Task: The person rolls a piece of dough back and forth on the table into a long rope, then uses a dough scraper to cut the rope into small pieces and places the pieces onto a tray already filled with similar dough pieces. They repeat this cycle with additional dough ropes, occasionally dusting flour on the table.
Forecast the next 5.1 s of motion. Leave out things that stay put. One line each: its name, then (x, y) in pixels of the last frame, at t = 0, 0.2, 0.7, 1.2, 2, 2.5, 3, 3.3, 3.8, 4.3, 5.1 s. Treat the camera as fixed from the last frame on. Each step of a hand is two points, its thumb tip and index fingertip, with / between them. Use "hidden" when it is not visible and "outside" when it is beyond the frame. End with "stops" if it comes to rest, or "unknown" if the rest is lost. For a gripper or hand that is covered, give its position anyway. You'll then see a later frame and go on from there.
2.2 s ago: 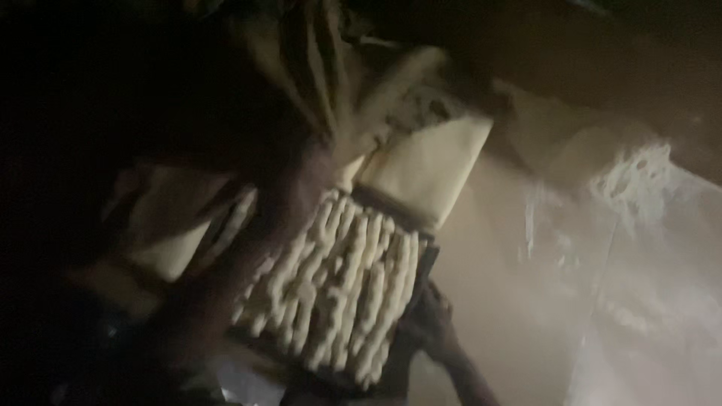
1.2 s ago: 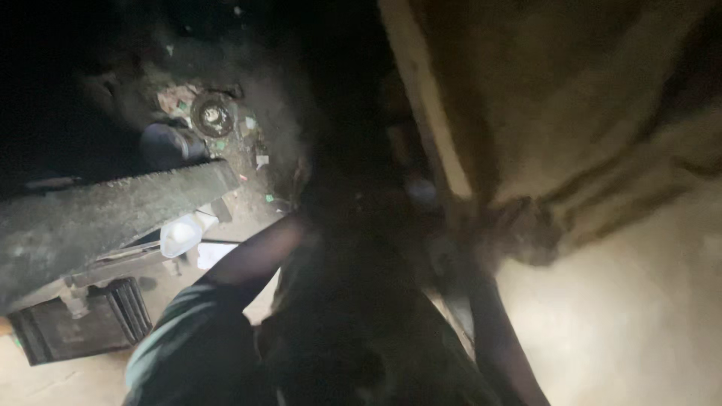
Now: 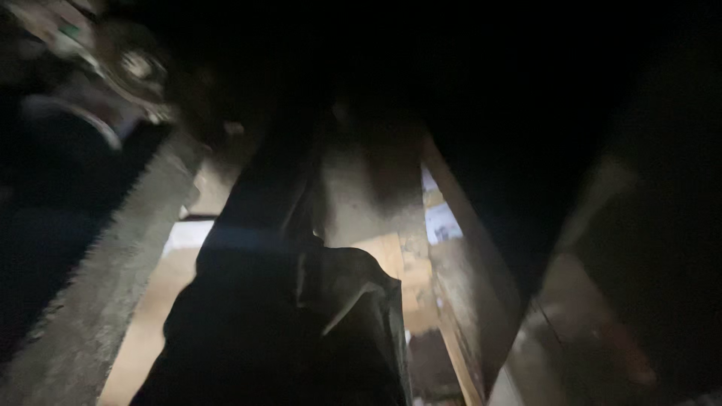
left hand: (325, 89)/(305, 60) (281, 173)/(259, 142) outside outside outside outside outside outside outside outside outside
right hand: (587, 365)/(634, 371) (571, 363)/(616, 369) (440, 405)/(460, 400) outside outside outside outside outside outside outside outside

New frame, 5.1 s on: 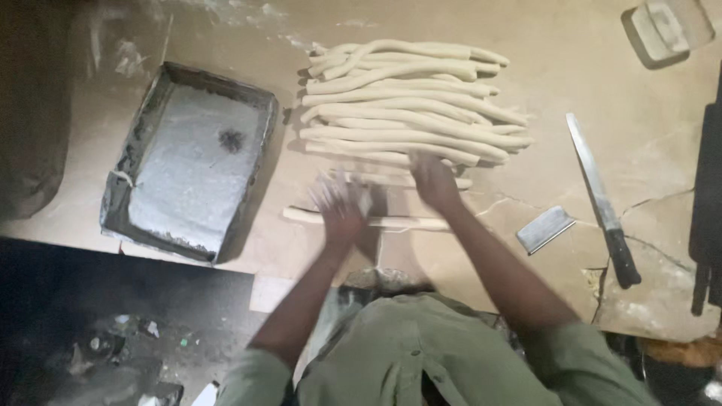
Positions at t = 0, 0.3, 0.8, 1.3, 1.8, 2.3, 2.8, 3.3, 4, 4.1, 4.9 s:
metal dough scraper: (545, 229) (545, 229) (545, 229) (545, 229) (545, 229) (545, 229) (550, 216) (333, 257) (339, 225) (333, 226) (382, 235)
long dough rope: (378, 222) (392, 253) (397, 202) (391, 204) (401, 246) (408, 237) (399, 244) (386, 239) (383, 238) (385, 238) (402, 241)
left hand: (369, 203)/(355, 175) (378, 291)/(382, 264) (381, 207)/(380, 178) (350, 194)/(349, 161) (331, 247)/(328, 218) (331, 235)/(320, 208) (366, 244)/(369, 221) (304, 234)/(302, 218) (323, 234)/(326, 215) (329, 236)/(333, 217) (368, 244)/(372, 225)
right hand: (411, 164)/(409, 151) (427, 285)/(429, 255) (418, 196)/(435, 168) (416, 174)/(451, 158) (456, 255)/(473, 232) (465, 261)/(485, 231) (538, 210)/(573, 224) (353, 271)/(358, 253) (347, 242)/(361, 209) (353, 245)/(363, 213) (393, 250)/(405, 220)

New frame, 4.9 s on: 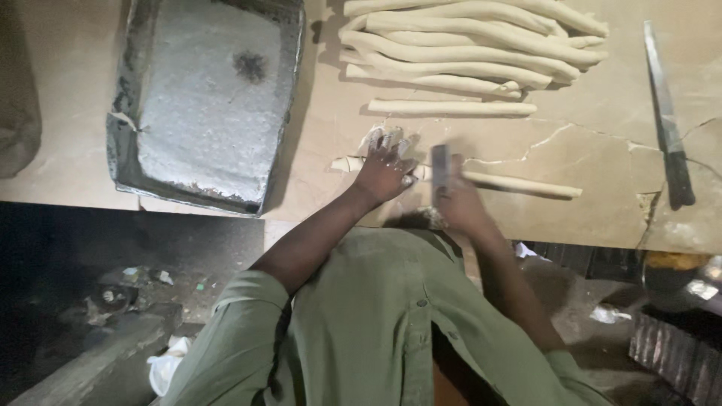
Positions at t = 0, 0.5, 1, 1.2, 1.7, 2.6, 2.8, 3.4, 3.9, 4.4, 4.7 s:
metal dough scraper: (440, 171) (477, 177) (509, 183) (517, 184) (546, 187) (571, 188) (608, 177) (628, 161) (619, 160) stops
long dough rope: (463, 177) (456, 176) (458, 176) (458, 175) (459, 175) (467, 175) (448, 173) (448, 173) (417, 166) (223, 189) (210, 193)
left hand: (414, 182)/(416, 160) (444, 188)/(446, 164) (473, 189)/(474, 167) (482, 192)/(485, 168) (510, 194)/(514, 170) (552, 202)/(562, 177) (483, 177)/(484, 157) (278, 153)/(265, 125) (395, 170)/(396, 142) (214, 207)/(209, 170) (245, 178)/(240, 147)
right hand: (442, 186)/(455, 153) (473, 196)/(488, 162) (497, 201)/(515, 172) (507, 201)/(523, 169) (532, 202)/(551, 174) (560, 201)/(581, 179) (589, 183)/(610, 167) (572, 182)/(577, 168) (421, 180)/(426, 153) (272, 213)/(261, 185) (276, 221)/(265, 201)

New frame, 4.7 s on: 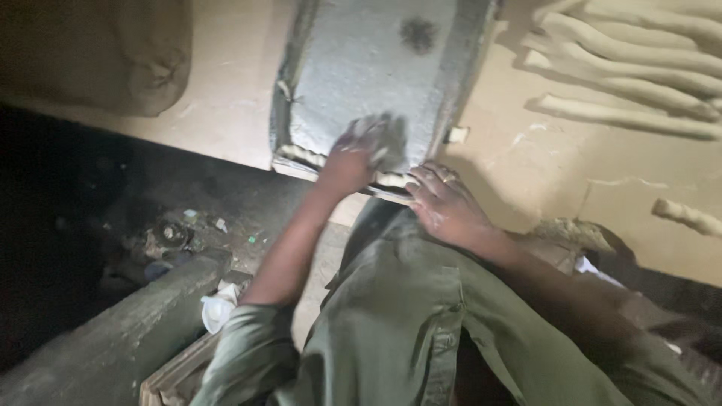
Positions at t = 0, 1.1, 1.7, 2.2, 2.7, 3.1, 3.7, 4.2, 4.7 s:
shorter dough rope: (632, 118) (632, 118) (632, 118) (611, 165) (598, 183) (589, 195) (600, 151) (574, 205) (580, 184)
left hand: (387, 157)/(390, 123) (547, 165)/(560, 147) (337, 141)/(339, 116) (637, 142)/(661, 104) (592, 176)/(615, 135) (559, 206)/(583, 171) (563, 120)/(571, 76) (547, 240)/(555, 208) (496, 167)/(506, 150)
right hand: (416, 209)/(411, 186) (576, 179)/(575, 164) (432, 133)/(439, 105) (614, 227)/(629, 206) (609, 166)/(637, 130) (581, 207)/(587, 176) (676, 127)/outside outside (711, 197)/(693, 197)

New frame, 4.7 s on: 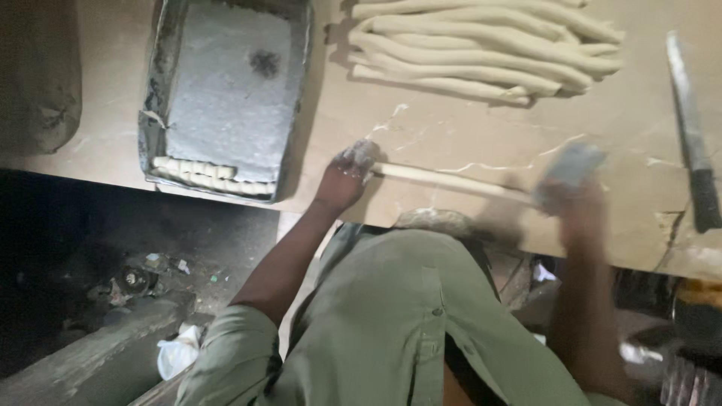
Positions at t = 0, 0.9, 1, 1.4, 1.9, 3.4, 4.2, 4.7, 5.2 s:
metal dough scraper: (570, 175) (419, 172) (409, 172) (448, 179) (474, 186) (581, 217) (615, 234) stops
small dough scrap: (602, 192) (602, 192) (602, 192) (602, 192) (602, 192) hidden (563, 181) hidden hidden
left hand: (371, 172)/(376, 156) (386, 180)/(389, 160) (393, 180)/(398, 159) (413, 185)/(420, 158) (441, 194)/(444, 170) (525, 213)/(531, 187) (552, 185)/(550, 176) (552, 113)/(562, 91) (374, 134)/(368, 118)
right hand: (546, 178)/(541, 181) (414, 190)/(434, 155) (418, 191)/(434, 158) (440, 197)/(439, 170) (469, 203)/(476, 167) (568, 230)/(594, 209) (561, 185)/(563, 175) (620, 123)/(624, 107) (587, 130)/(600, 111)

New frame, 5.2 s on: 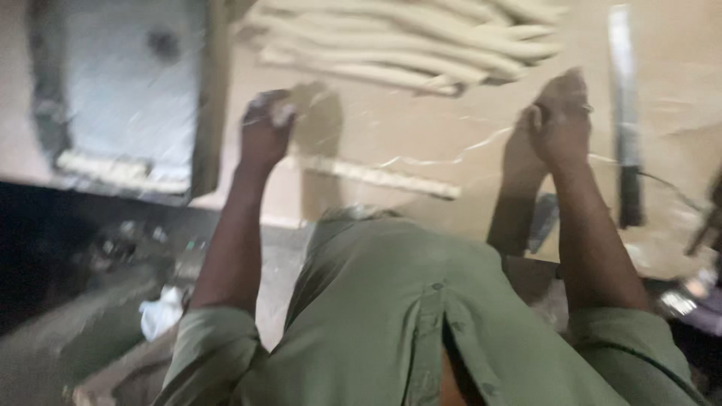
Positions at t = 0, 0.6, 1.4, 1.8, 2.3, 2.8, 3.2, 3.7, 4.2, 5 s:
metal dough scraper: (543, 222) (543, 222) (543, 222) (543, 222) (543, 222) (543, 222) (543, 222) (543, 222) (552, 211) (570, 157)
shorter dough rope: (372, 176) (343, 155) (162, 158) (140, 158) stops
dough rope with knobbly end: (361, 72) (361, 72) (361, 72) (361, 72) (361, 72) (361, 72) (361, 72) (361, 72) (361, 72) (376, 97)
small dough scrap: hidden (437, 107) (437, 107) (437, 107) (437, 107) (277, 139) hidden hidden hidden hidden
left hand: (296, 118)/(289, 99) (331, 158)/(336, 132) (160, 160)/(155, 146) (324, 162)/(328, 140) (383, 163)/(391, 143) (169, 184)/(161, 163) (182, 166)/(177, 144) (340, 77)/(348, 32) (395, 116)/(389, 67) (365, 115)/(359, 61)
right hand: (524, 111)/(539, 89) (365, 169)/(370, 146) (217, 160)/(207, 147) (365, 198)/(368, 184) (442, 145)/(451, 121) (285, 145)/(275, 135) (232, 166)/(223, 153) (412, 60)/(427, 22) (500, 207)/(536, 184) (416, 97)/(419, 66)

